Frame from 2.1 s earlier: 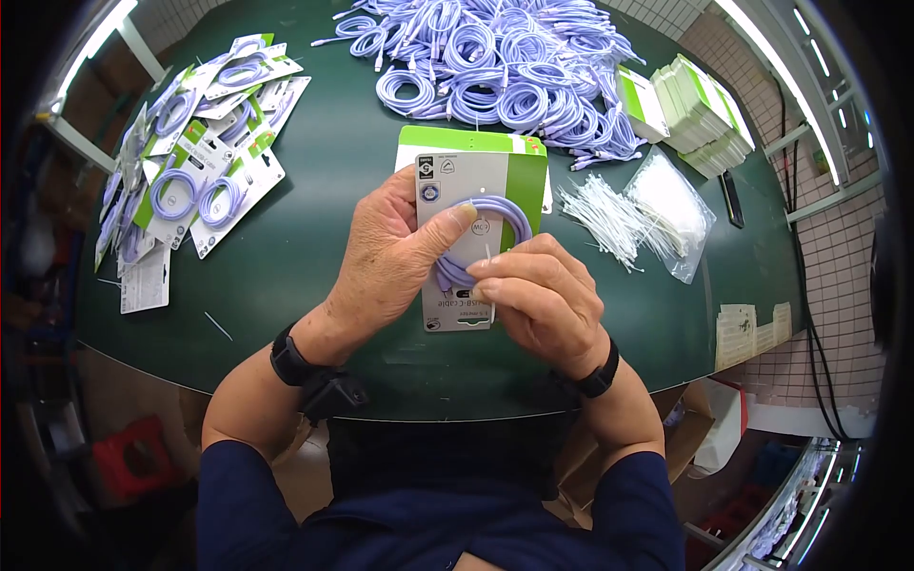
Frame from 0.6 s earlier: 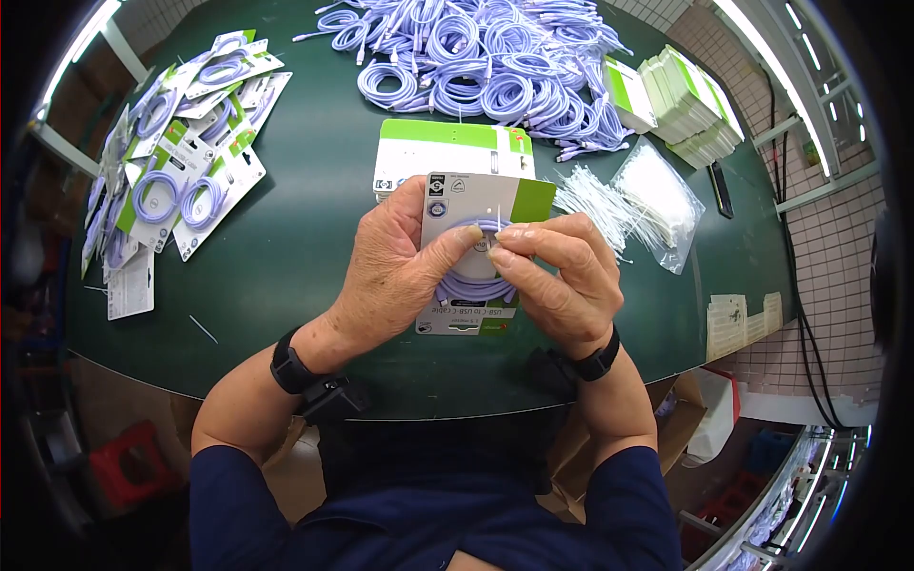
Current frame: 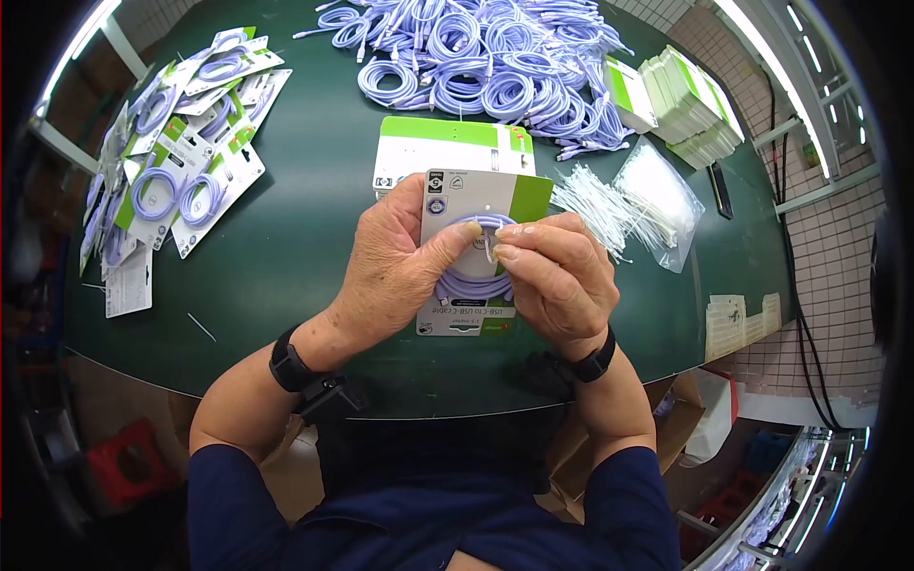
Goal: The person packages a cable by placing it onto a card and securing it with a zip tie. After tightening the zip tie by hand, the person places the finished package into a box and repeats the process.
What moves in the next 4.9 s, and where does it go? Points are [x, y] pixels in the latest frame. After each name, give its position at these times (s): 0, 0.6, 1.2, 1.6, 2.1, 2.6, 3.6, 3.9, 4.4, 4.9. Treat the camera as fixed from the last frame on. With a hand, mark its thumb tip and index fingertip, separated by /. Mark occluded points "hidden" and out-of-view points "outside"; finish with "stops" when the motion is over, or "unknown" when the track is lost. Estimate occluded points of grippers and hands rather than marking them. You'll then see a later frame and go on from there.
green and white packaging card: [480, 254] [479, 254] [478, 254] [475, 247] [474, 262] [495, 265] [495, 279] [490, 286] [487, 258] [480, 237]
coiled lavender cable: [478, 257] [477, 258] [477, 258] [472, 260] [479, 272] [495, 279] [491, 297] [471, 318] [470, 288] [463, 268]
white zip tie: [488, 244] [492, 246] [491, 245] [498, 247] [503, 251] [498, 266] hidden hidden hidden hidden
left hand: [475, 224]/[474, 189] [478, 228]/[477, 189] [477, 229]/[477, 192] [476, 238]/[476, 197] [474, 249]/[466, 199] [481, 255]/[479, 201] [497, 281]/[498, 236] [499, 291]/[475, 244] [491, 252]/[462, 214] [475, 232]/[445, 191]
right hand: [496, 251]/[506, 249] [499, 250]/[515, 246] [493, 243]/[508, 239] [502, 226]/[506, 224] [511, 241]/[522, 234] [570, 193]/[562, 180] [528, 198]/[527, 204] [525, 200]/[525, 207] [596, 183]/[579, 166] [540, 191]/[532, 174]

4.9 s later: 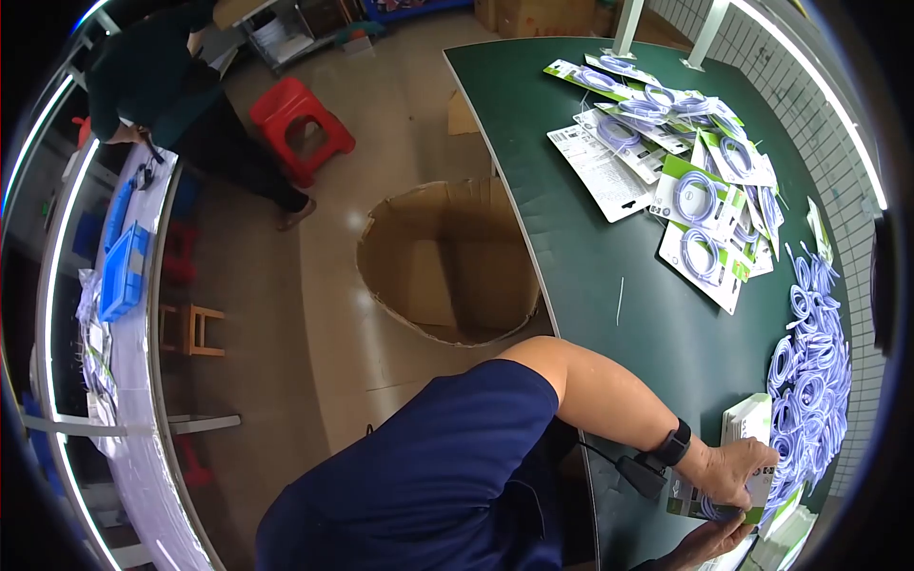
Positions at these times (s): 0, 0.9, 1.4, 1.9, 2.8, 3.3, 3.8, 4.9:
green and white packaging card: [721, 497] [726, 491] [715, 494] [706, 496] [720, 495] [718, 497] [736, 493] [744, 508]
coiled lavender cable: [715, 504] [721, 498] [721, 499] [720, 500] [726, 500] [725, 501] [735, 492] [748, 506]
left hand: [739, 504]/[754, 478] [746, 494]/[768, 456] unknown

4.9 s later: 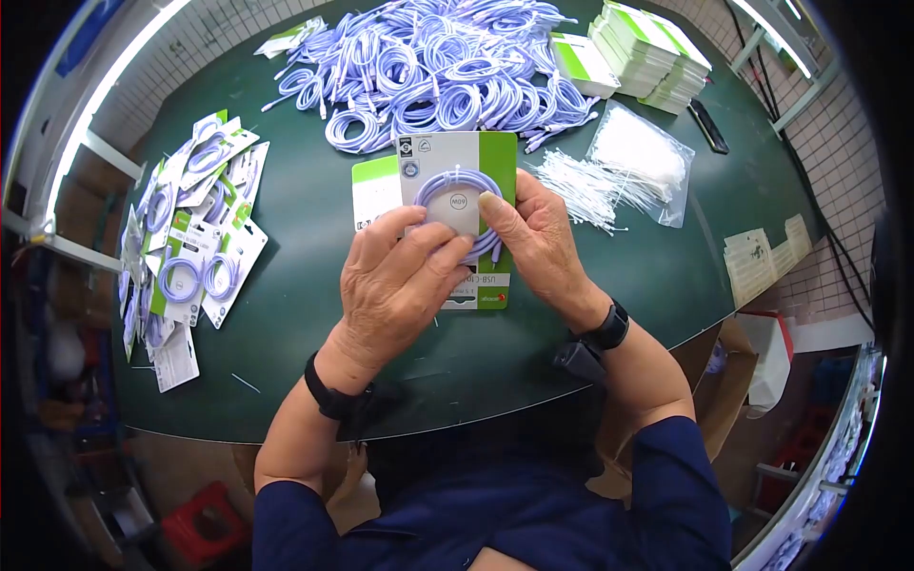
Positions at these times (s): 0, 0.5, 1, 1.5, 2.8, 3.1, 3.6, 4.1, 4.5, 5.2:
green and white packaging card: [460, 221] [453, 232] [472, 230] [470, 235] [472, 238] [473, 240] [468, 239] [465, 239] [463, 236] [430, 218]
coiled lavender cable: [458, 213] [453, 225] [469, 220] [467, 226] [472, 222] [470, 223] [466, 228] [463, 231] [461, 226] [417, 203]
white zip tie: [456, 176] [453, 189] [465, 184] [456, 192] [462, 188] [458, 192] [456, 195] [443, 198] [447, 194] [379, 181]
left hand: [450, 263]/[460, 235] [469, 268]/[478, 247] [484, 273]/[483, 258] [476, 264]/[481, 257] [448, 243]/[449, 224] [466, 255]/[464, 229] [473, 257]/[469, 230] [434, 244]/[443, 237] [434, 242]/[443, 237] [366, 225]/[391, 234]

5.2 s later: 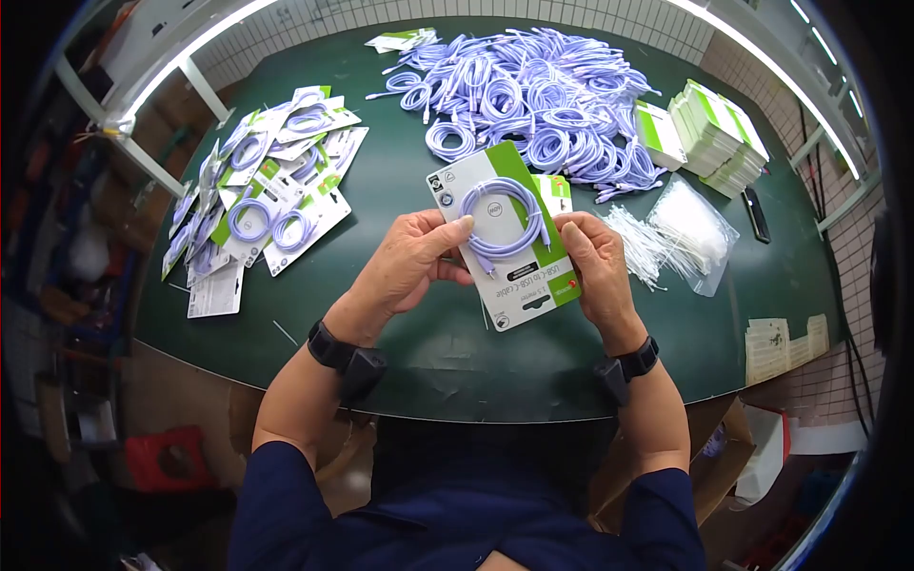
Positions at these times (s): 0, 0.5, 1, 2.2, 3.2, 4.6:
green and white packaging card: [504, 236] [463, 240] [253, 150] stops
coiled lavender cable: [500, 218] [453, 223] [251, 150] stops
white zip tie: [484, 187] [426, 195] hidden hidden hidden hidden
coiled lavender cable: [450, 140] [450, 140] [450, 140] [450, 139] [538, 228] [545, 206]
left hand: [466, 218]/[481, 234] [417, 229]/[430, 233] [269, 138]/[285, 131] [423, 139]/[423, 130] [521, 235]/[538, 216] [542, 257]/[571, 237]
right hand: [569, 220]/[546, 223] [558, 223]/[541, 234] [544, 232]/[532, 243] [536, 240]/[525, 243] [569, 235]/[538, 219] [578, 217]/[547, 204]

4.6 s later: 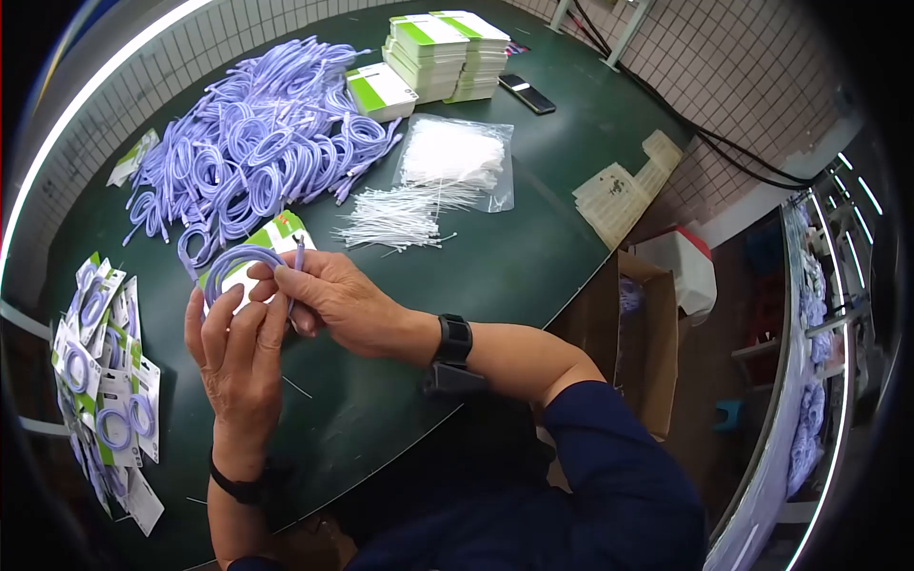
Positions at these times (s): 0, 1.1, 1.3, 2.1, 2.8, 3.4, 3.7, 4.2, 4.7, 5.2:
coiled lavender cable: [246, 281] [265, 331] [277, 339] [262, 301] [274, 300] [281, 267] [274, 281] [292, 322] [298, 331] [279, 321]
left hand: [273, 330]/[276, 298] [264, 319]/[262, 286] [277, 329]/[277, 303] [259, 338]/[176, 291] [289, 327]/[283, 284] [274, 309]/[285, 294] [251, 319]/[257, 306] [301, 364]/[327, 356] [297, 371]/[318, 369] [284, 369]/[303, 357]
right hand: [282, 266]/[255, 271] [276, 295]/[292, 324] [282, 320]/[309, 340] [276, 290]/[297, 313] [279, 285]/[282, 276] [288, 283]/[284, 278] [305, 318]/[291, 280] [305, 378]/[289, 348] [313, 373]/[296, 361] [296, 359]/[286, 350]

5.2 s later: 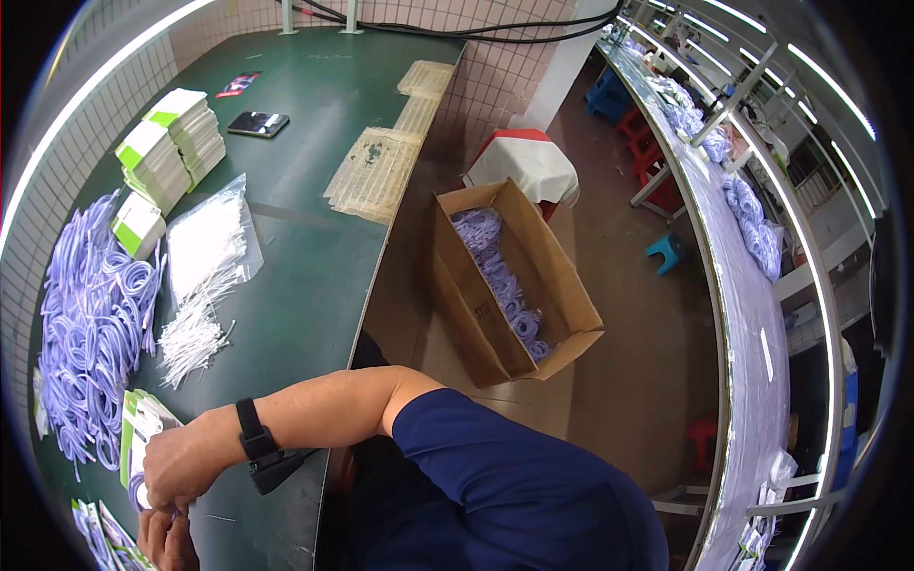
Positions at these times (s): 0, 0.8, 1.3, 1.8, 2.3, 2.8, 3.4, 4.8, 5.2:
coiled lavender cable: [150, 494] [108, 406] [104, 412] [120, 477] [134, 483] [176, 541] [168, 519] [123, 494] [124, 491]
green and white packaging card: [146, 423] [154, 431] [140, 424] [192, 477] [193, 470] [245, 516] [218, 477] [142, 449] [152, 454]
left hand: [181, 522]/[180, 509] [168, 484]/[116, 446] [138, 476]/[117, 458] [171, 545]/[163, 537] [177, 522]/[168, 519] [239, 565]/[235, 564] [214, 540]/[208, 537] [160, 524]/[158, 504] [154, 514]/[148, 491]
right hand: [188, 507]/[180, 504] [135, 427]/[125, 421] [129, 436]/[120, 427] [152, 491]/[134, 488] [164, 496]/[150, 496] [212, 545]/[197, 552] [197, 523]/[188, 538] [154, 500]/[139, 498] [156, 501]/[138, 501]

